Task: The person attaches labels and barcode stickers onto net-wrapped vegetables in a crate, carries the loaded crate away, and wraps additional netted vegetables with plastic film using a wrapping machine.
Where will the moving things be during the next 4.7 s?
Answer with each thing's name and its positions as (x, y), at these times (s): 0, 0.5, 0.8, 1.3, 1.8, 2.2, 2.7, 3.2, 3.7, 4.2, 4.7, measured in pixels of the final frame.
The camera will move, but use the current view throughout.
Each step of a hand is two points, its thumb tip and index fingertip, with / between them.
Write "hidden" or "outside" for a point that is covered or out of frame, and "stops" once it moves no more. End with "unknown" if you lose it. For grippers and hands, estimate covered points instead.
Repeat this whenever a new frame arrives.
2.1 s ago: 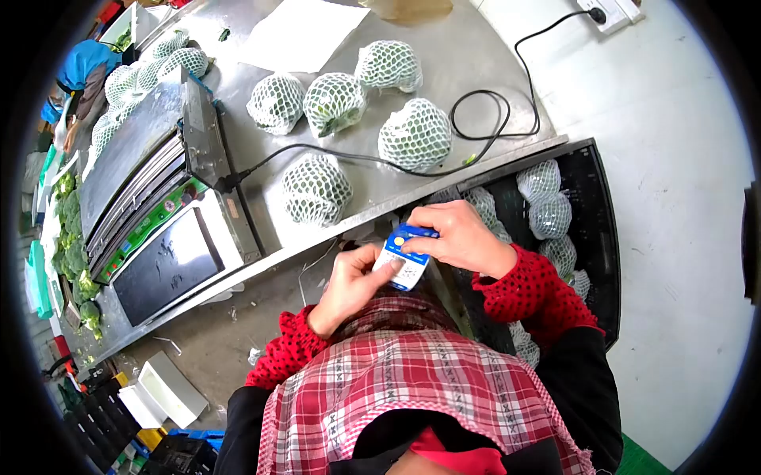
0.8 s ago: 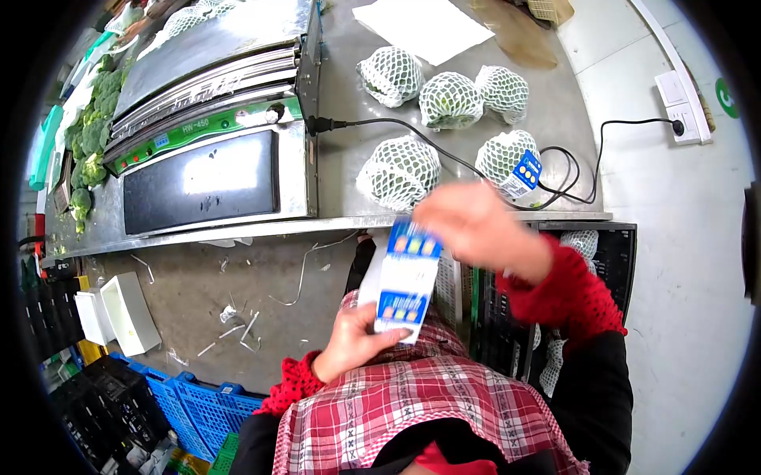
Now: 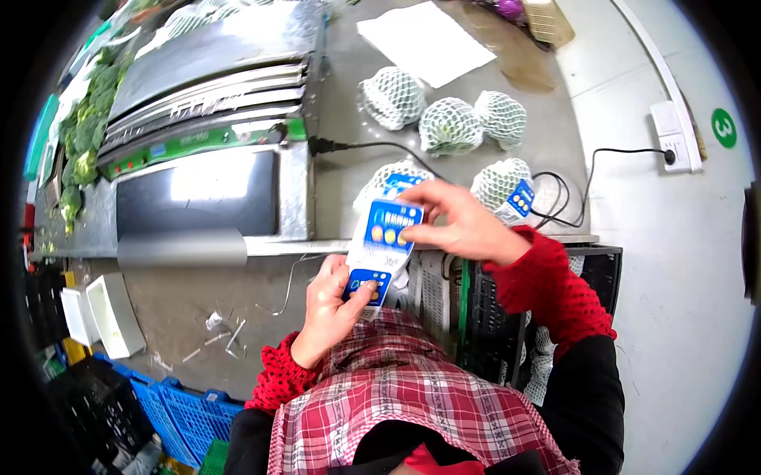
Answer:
strip of blue and white labels: (373, 267) (432, 224) (415, 180) (451, 172) (465, 169) (454, 160) (401, 182) (388, 191) (471, 244) (533, 371) (489, 345)
blue and white label: (388, 235) (453, 79) (446, 107) stops
blue and white label: hidden (433, 212) (418, 174) (457, 163) (511, 104) stops
blue and white label: hidden hidden hidden hidden (457, 173) (452, 159) (393, 182) (395, 85) (404, 90) (413, 97) (422, 103)
blue and white label: hidden hidden hidden hidden hidden hidden hidden (392, 176) (469, 231) (527, 366) (520, 259)
left hand: (372, 287)/(367, 278) (425, 252)/(421, 242) (398, 206)/(395, 196) (440, 169)/(436, 160) (462, 195)/(466, 177) (442, 189)/(446, 167) (401, 188)/(397, 175) (395, 217)/(392, 196) (449, 257)/(457, 235) (518, 383)/(525, 371) (480, 364)/(481, 356)
right hand: (412, 228)/(398, 201) (462, 65)/(464, 65) (441, 87)/(454, 63) (464, 157)/(463, 144) (510, 99)/(521, 90) (484, 105)/(476, 98) (399, 145)/(403, 130) (386, 78)/(400, 39) (492, 231)/(489, 208) (541, 368)/(550, 359) (516, 265)/(534, 259)

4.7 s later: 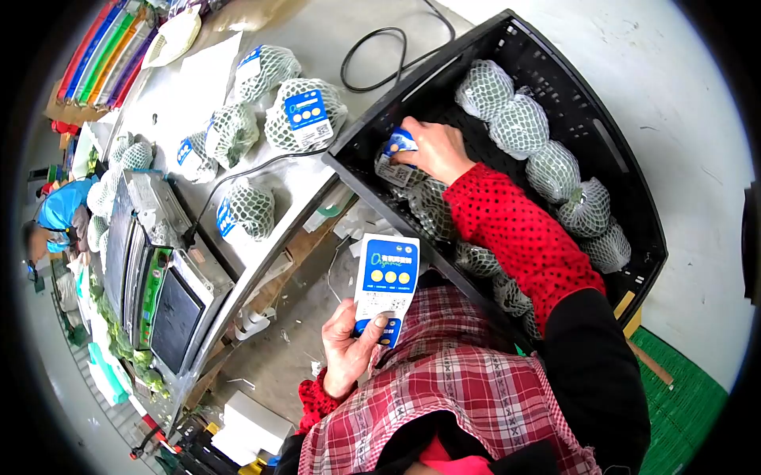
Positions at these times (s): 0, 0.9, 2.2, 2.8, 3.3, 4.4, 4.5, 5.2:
strip of blue and white labels: (385, 289) (434, 313) (476, 327) (497, 357) (506, 332) (528, 346) (533, 343) (545, 354)
blue and white label: (386, 275) (480, 218) (455, 204) stops
blue and white label: hidden (437, 305) (508, 247) stops
blue and white label: hidden hidden (472, 317) (489, 350) (534, 278) stops
blue and white label: hidden hidden hidden hidden (521, 331) (565, 318) stops
blue and white label: hidden hidden hidden hidden hidden (564, 356) (568, 355) (636, 290)
left hand: (384, 318)/(380, 307) (424, 342)/(418, 339) (461, 357)/(457, 346) (491, 371)/(494, 360) (494, 359)/(499, 345) (513, 367)/(518, 360) (514, 367)/(519, 359) (521, 378)/(520, 371)
right hand: (394, 160)/(413, 132) (496, 207)/(501, 198) (513, 252)/(537, 223) (510, 359)/(518, 347) (537, 297)/(550, 267) (555, 329)/(569, 298) (553, 329)/(565, 299) (637, 274)/(642, 265)

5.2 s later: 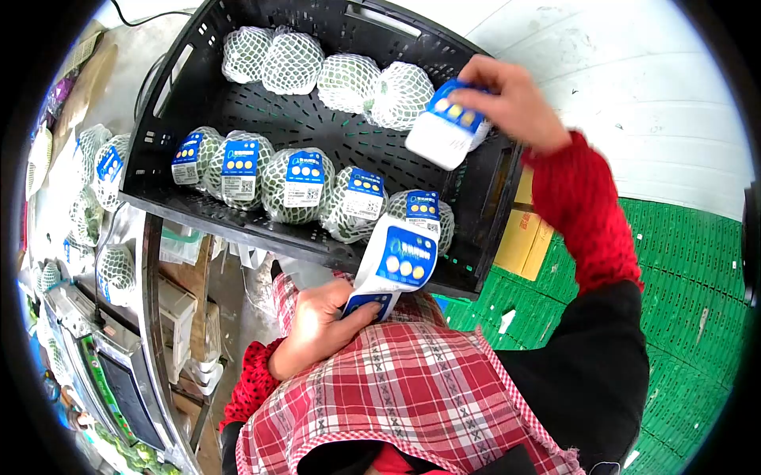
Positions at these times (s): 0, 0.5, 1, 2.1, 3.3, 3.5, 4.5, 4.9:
strip of blue and white labels: (392, 267) (342, 237) (296, 247) (297, 200) (253, 202) (241, 201) (262, 235) (221, 205)
blue and white label: (447, 123) (444, 133) (433, 109) (433, 109) hidden hidden hidden hidden
blue and white label: (402, 259) (349, 233) (294, 244) hidden hidden (372, 78) stops
blue and white label: hidden hidden hidden (251, 206) (244, 33) stops
blue and white label: hidden hidden hidden hidden (249, 187) (247, 188) (280, 63) (282, 66)
blue and white label: hidden hidden hidden hidden hidden hidden (259, 214) (226, 197)
left hand: (374, 308)/(368, 300) (324, 291)/(317, 277) (299, 280)/(282, 251) (304, 269)/(295, 243) (267, 236)/(254, 225) (266, 243)/(252, 222) (271, 254)/(260, 262) (242, 247)/(224, 229)
right hand: (452, 110)/(456, 97) (442, 114)/(441, 105) (314, 239)/(301, 214) (315, 185)/(300, 158) (281, 111)/(271, 92) (264, 166)/(243, 148) (287, 49)/(292, 39) (289, 87)/(279, 58)

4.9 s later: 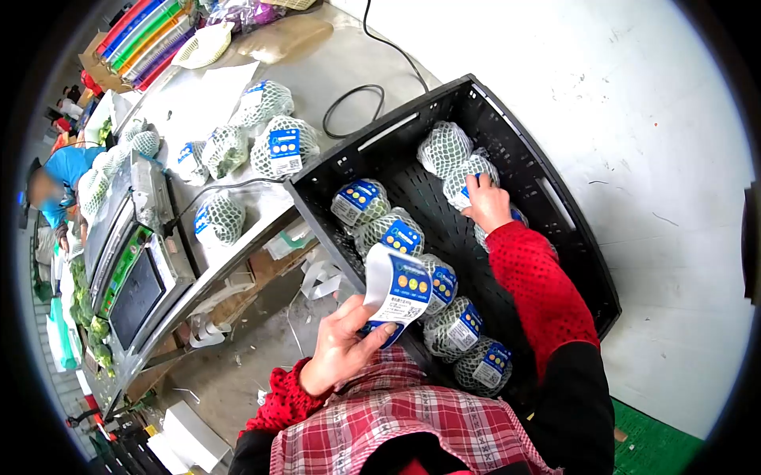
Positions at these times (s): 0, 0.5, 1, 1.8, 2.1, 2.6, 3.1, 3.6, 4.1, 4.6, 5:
strip of blue and white labels: (396, 291) (391, 288) (355, 279) (279, 304) (289, 312) (282, 251) (275, 244) (275, 244) (275, 244) (275, 244) hidden
white sheet of barcode stickers: (220, 97) (220, 97) (220, 97) (220, 97) (220, 97) (220, 97) (220, 97) (223, 100) (229, 93) (296, 96) (358, 156)
blue and white label: (404, 289) (396, 283) (442, 146) (446, 151) stops
left hand: (392, 330)/(389, 309) (394, 309)/(383, 293) (354, 311)/(337, 317) (283, 321)/(271, 314) (276, 299)/(285, 312) (262, 237)/(275, 248) (278, 266)/(279, 270) (196, 127)/(189, 116) (203, 101)/(204, 95) unknown
right hand: (464, 208)/(473, 182) (399, 290)/(400, 268) (448, 155)/(461, 127) (298, 303)/(291, 285) (284, 296)/(275, 279) (282, 271)/(277, 250) (278, 279)/(278, 264) (217, 233)/(218, 218) (236, 212)/(235, 195) (192, 99)/(202, 78) (430, 102)/(427, 92)

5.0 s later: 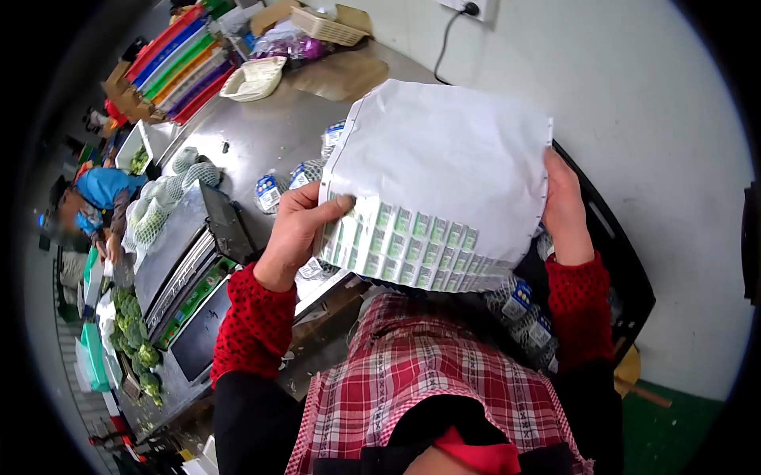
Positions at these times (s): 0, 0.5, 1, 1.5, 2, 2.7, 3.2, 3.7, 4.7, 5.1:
white sheet of barcode stickers: (434, 190) (434, 248) (431, 281) (429, 289) (434, 308) (434, 322) (425, 333) (416, 329) (413, 292) (406, 299)
left hand: (346, 199)/(353, 193) (401, 201)/(405, 180) (463, 220)/(452, 216) (491, 213)/(483, 221) (497, 223)/(491, 228) (488, 231)/(478, 235) (463, 232)/(454, 232) (425, 219)/(416, 221) (401, 202)/(386, 207) (402, 192)/(393, 204)
right hand: (534, 160)/(523, 147) (551, 278)/(550, 275) (537, 292)/(545, 262) (539, 266)/(544, 262) (612, 287)/(610, 288) (598, 270)/(603, 276) (569, 233)/(577, 229) (549, 204)/(561, 198) (440, 207)/(439, 186) (426, 207)/(425, 194)

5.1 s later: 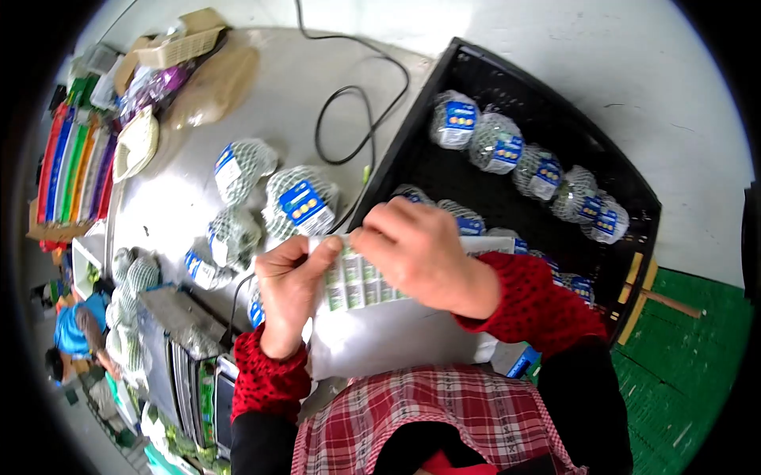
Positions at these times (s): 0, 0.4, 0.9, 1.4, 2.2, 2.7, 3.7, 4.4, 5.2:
white sheet of barcode stickers: (398, 303) (344, 320) (316, 337) (304, 331) (399, 328) (425, 311) (475, 294) (487, 312) (489, 315)
left hand: (333, 240)/(329, 259) (224, 285)/(229, 290) (204, 308)/(210, 317) (202, 297)/(206, 308) (330, 278)/(319, 276) (406, 292)/(398, 272) (418, 242)/(407, 226) (403, 254)/(397, 239) (413, 251)/(408, 241)
right hand: (374, 250)/(365, 235) (459, 96)/(462, 101) (400, 185)/(408, 185) (466, 192)/(481, 188) (522, 236)/(530, 217) (422, 279)/(422, 258) (571, 293)/(580, 264) (561, 318)/(559, 301) (561, 327)/(566, 317)

